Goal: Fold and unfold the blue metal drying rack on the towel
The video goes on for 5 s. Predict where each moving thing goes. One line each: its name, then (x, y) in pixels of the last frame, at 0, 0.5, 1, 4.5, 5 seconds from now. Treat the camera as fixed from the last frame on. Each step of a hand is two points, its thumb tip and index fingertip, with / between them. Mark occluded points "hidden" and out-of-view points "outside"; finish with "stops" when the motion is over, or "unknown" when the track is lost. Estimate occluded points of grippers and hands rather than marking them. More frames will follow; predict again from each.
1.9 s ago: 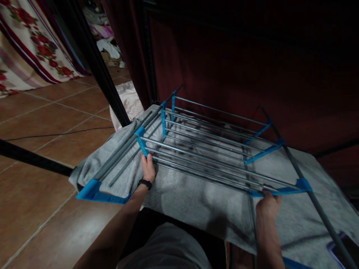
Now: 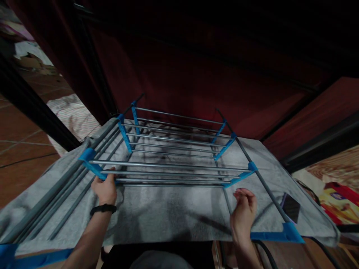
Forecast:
gray metal rod: (93, 183) (93, 183) (93, 183) outside outside
left hand: (115, 171)/(111, 176) (111, 171)/(111, 176) (115, 164)/(115, 169) (45, 267)/outside unknown
right hand: (240, 193)/(241, 192) (240, 173)/(244, 171) (239, 171)/(243, 170) (198, 213)/(196, 204) (198, 211)/(196, 204)

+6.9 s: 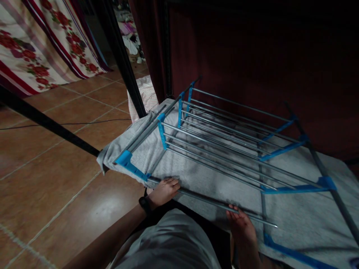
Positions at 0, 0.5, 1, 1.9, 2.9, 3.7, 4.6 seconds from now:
metal rack with blue plastic brackets: (219, 152) (219, 152) (219, 152) (219, 152) (219, 152) (219, 152) (225, 145)
gray metal rod: (208, 200) (208, 202) (207, 205) (208, 203) (198, 199) stops

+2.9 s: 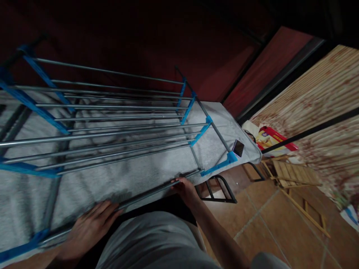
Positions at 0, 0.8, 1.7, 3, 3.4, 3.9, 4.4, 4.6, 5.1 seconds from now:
left hand: (117, 215)/(118, 208) (112, 215)/(117, 209) (118, 211)/(124, 205) (171, 187)/(176, 181) stops
right hand: (179, 180)/(178, 181) (179, 179)/(177, 179) (201, 179)/(202, 179) (205, 171)/(205, 169) stops

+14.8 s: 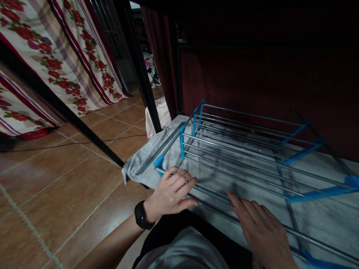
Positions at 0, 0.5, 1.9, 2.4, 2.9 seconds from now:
metal rack with blue plastic brackets: (234, 167) (233, 166) (231, 162) (228, 159) (234, 155)
gray metal rod: (244, 208) (242, 208) (238, 203) stops
left hand: (194, 197)/(195, 182) (153, 149)/(168, 159) (157, 151)/(166, 158) (158, 143)/(170, 152) (170, 144)/(175, 152)
right hand: (239, 212)/(228, 194) (240, 212)/(229, 194) (265, 230)/(267, 217) unknown

